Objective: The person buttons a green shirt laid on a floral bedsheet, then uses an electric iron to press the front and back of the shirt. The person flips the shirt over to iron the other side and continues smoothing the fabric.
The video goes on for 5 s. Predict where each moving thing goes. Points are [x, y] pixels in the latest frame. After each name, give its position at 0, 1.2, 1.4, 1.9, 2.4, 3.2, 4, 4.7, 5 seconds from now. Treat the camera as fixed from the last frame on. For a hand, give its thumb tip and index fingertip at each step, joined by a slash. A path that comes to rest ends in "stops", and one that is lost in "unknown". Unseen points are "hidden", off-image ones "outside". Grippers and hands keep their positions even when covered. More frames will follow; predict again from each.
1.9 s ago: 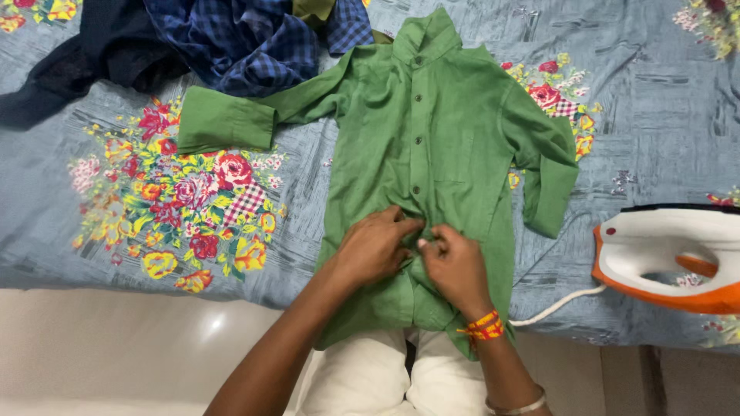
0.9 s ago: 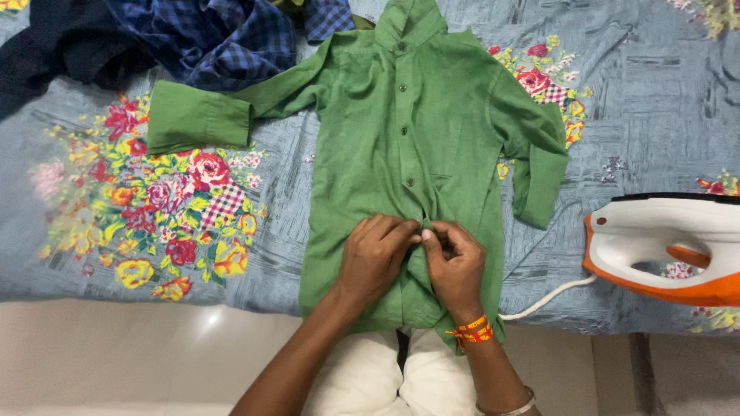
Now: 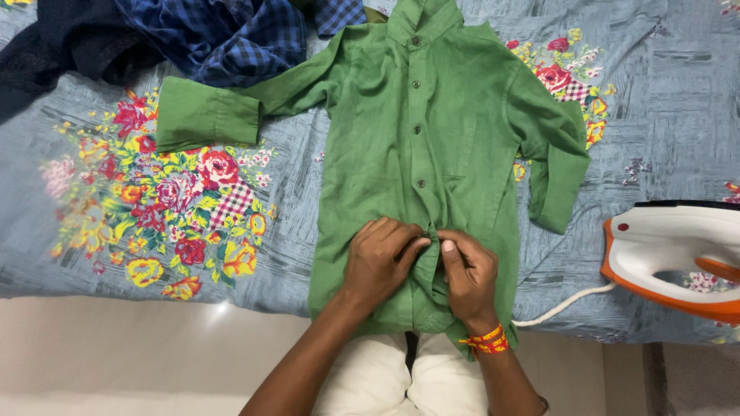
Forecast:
left hand: [427, 242]/[418, 234] [427, 250]/[422, 232] [418, 243]/[420, 235] [420, 245]/[419, 234] [422, 246]/[417, 236] [416, 239]/[417, 213] [418, 245]/[418, 230] [412, 236]/[417, 223] [409, 239]/[421, 212]
right hand: [446, 242]/[438, 233] [430, 245]/[436, 237] [426, 245]/[433, 240] [428, 246]/[434, 239] [427, 246]/[436, 236] [426, 244]/[432, 236] [429, 244]/[431, 240] [440, 243]/[436, 219] [424, 263]/[437, 217]

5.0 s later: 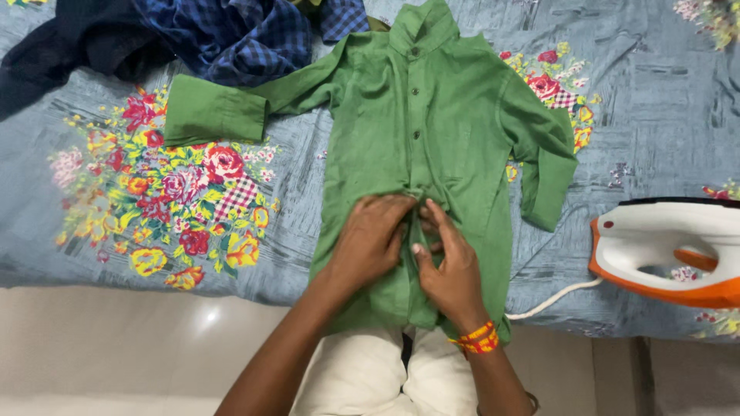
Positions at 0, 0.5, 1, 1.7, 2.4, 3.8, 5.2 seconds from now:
left hand: [402, 224]/[413, 198] [400, 276]/[396, 260] [407, 264]/[403, 251] [396, 251]/[397, 241] [401, 253]/[397, 247] [382, 267]/[373, 217] [383, 246]/[396, 228]
right hand: [416, 247]/[429, 203] [414, 280]/[420, 264] [421, 261]/[421, 252] [415, 256]/[413, 248] [409, 254]/[415, 248] [439, 275]/[454, 227] [503, 234]/[500, 239]

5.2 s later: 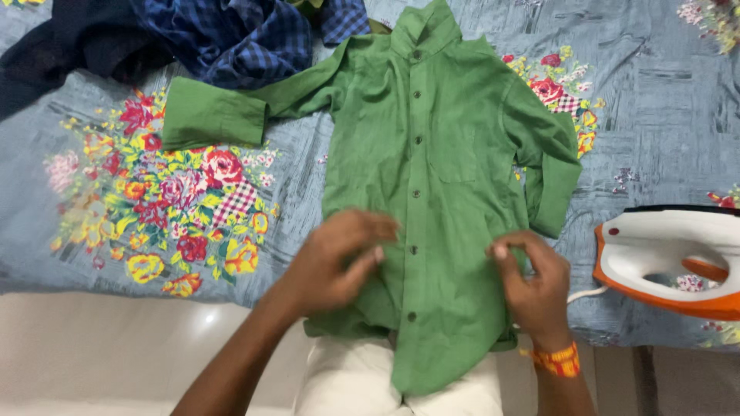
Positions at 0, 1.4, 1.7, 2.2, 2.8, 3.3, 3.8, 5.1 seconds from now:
green button-up shirt: [416, 188] [417, 150] [418, 147] [417, 154] [419, 167] stops
left hand: [375, 256]/[389, 238] [364, 67]/[356, 15] [364, 163]/[357, 130] [322, 251]/[312, 218] [297, 268]/[283, 245] [358, 326]/[359, 275] [341, 320]/[378, 296] [377, 364]/[375, 318]
right hand: [498, 246]/[495, 250] [500, 80]/[524, 50] [474, 167]/[487, 140] [495, 275]/[505, 284] [547, 283]/[563, 261] [496, 310]/[478, 287] [542, 313]/[534, 289] [450, 328]/[449, 319]

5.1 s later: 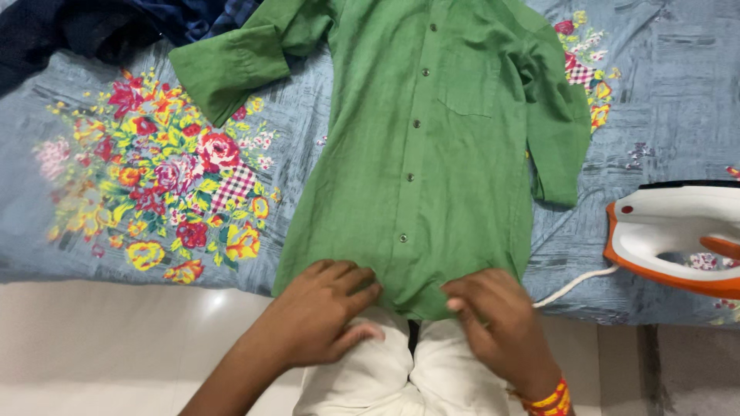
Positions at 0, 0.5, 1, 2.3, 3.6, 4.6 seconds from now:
green button-up shirt: [416, 132] [418, 128] [421, 133] [423, 133] [430, 137] [432, 130]
left hand: [377, 336]/[375, 292] [324, 198]/[317, 165] [331, 156]/[322, 147] [328, 167]/[319, 164] [365, 251]/[360, 191] [399, 271]/[399, 216]
right hand: [452, 301]/[451, 292] [524, 240]/[523, 215] [515, 185]/[527, 189] [538, 196]/[542, 199] [473, 231]/[506, 189] [449, 265]/[461, 214]

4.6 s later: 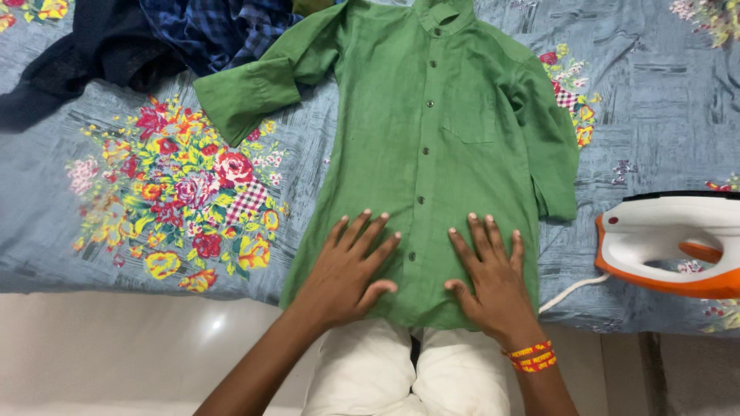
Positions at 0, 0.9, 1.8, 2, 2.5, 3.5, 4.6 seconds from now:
orange and white electric iron: [676, 245] [676, 245] [481, 214] [473, 145] [450, 249] [450, 250] [463, 155]
left hand: [396, 286]/[395, 234] [469, 234]/[462, 187] [425, 193]/[422, 153] [423, 195]/[421, 154] [411, 184]/[416, 152] stops
right hand: [444, 280]/[453, 231] [614, 277]/[673, 300] [489, 203]/[499, 160] [483, 127]/[494, 88] [465, 256]/[472, 205] [463, 251]/[471, 202] [475, 134]/[479, 101]

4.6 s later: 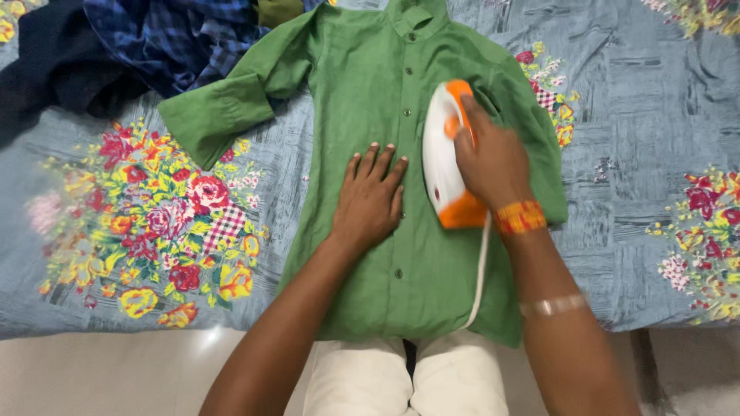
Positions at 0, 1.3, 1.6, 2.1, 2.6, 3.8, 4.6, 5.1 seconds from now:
orange and white electric iron: [453, 155] [444, 262] [477, 158] [462, 266] [440, 257] [450, 177] [433, 175] [433, 180]
right hand: [464, 133]/[466, 98] [449, 247]/[453, 200] [486, 140]/[494, 106] [470, 256]/[471, 211] [449, 249]/[450, 206] [455, 145]/[462, 109] [437, 145]/[446, 110] [440, 151]/[449, 118]

